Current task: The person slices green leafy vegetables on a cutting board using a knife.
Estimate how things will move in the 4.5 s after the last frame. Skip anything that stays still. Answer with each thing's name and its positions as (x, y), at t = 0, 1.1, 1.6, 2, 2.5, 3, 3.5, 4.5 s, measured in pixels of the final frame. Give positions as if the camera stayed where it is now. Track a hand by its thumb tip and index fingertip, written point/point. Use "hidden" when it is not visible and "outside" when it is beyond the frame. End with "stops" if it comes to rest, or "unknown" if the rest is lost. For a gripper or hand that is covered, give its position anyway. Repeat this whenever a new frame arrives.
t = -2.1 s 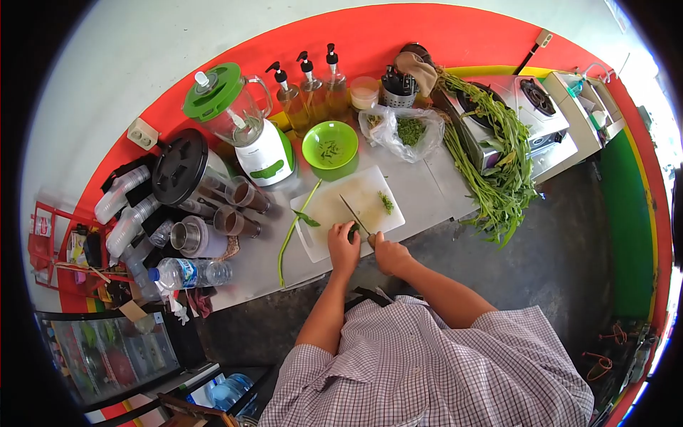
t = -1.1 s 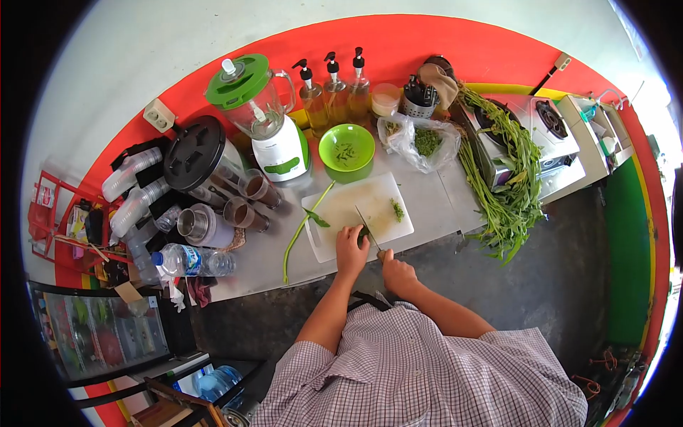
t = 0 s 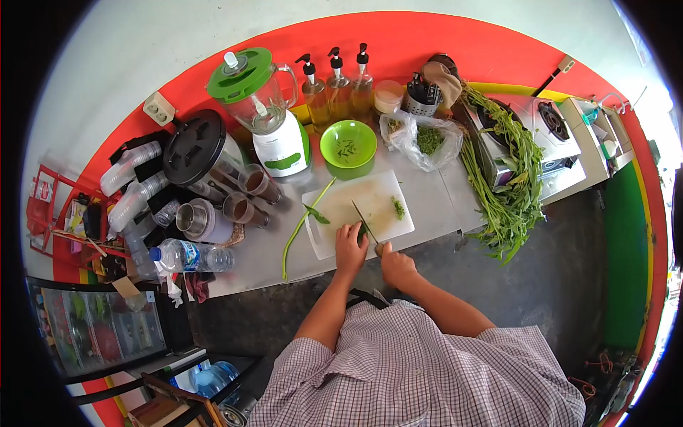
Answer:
kitchen knife: (366, 226) (365, 228) (381, 221) (378, 222) (378, 220) (367, 227) stops
left hand: (365, 236)/(360, 223) (364, 235)/(360, 227) (358, 237)/(360, 227) (351, 241)/(361, 228) stops

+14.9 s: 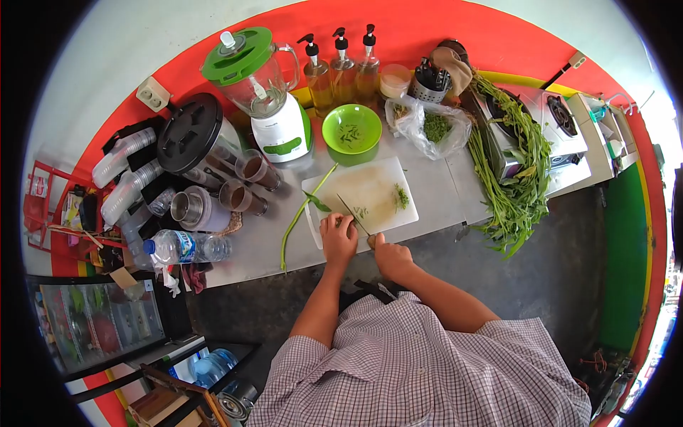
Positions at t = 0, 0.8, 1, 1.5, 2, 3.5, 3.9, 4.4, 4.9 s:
kitchen knife: (356, 219) (353, 216) (358, 224) (357, 224) (354, 220) (354, 225) (351, 223) (360, 214) (398, 201)
right hand: (382, 257)/(384, 242) (379, 248)/(381, 241) (383, 259)/(385, 250) (381, 258)/(384, 249) (381, 255)/(382, 245) (378, 262)/(381, 250) (377, 259)/(379, 247) (380, 253)/(383, 240) (412, 243)/(418, 229)

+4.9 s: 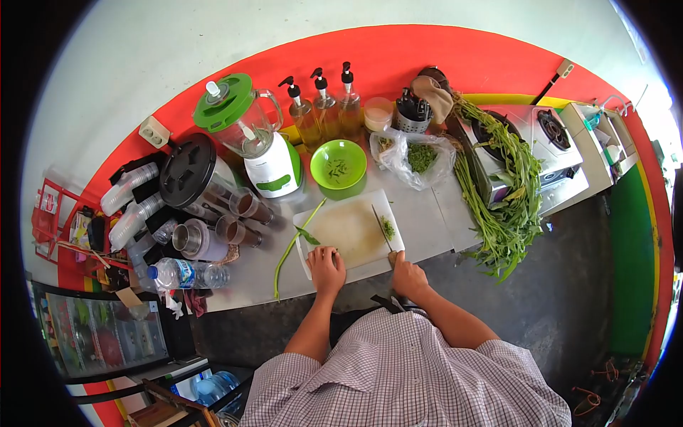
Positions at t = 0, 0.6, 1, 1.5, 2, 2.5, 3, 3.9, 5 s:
kitchen knife: (383, 233) (350, 251) (372, 246) (362, 248) (346, 252) (343, 251) (345, 254) stops
right hand: (398, 273)/(404, 259) (372, 286)/(375, 275) (394, 284)/(397, 268) (387, 289)/(389, 273) (365, 292)/(371, 276) (366, 288)/(368, 272) (367, 292)/(369, 275) (367, 290)/(370, 278) (366, 290)/(369, 281)

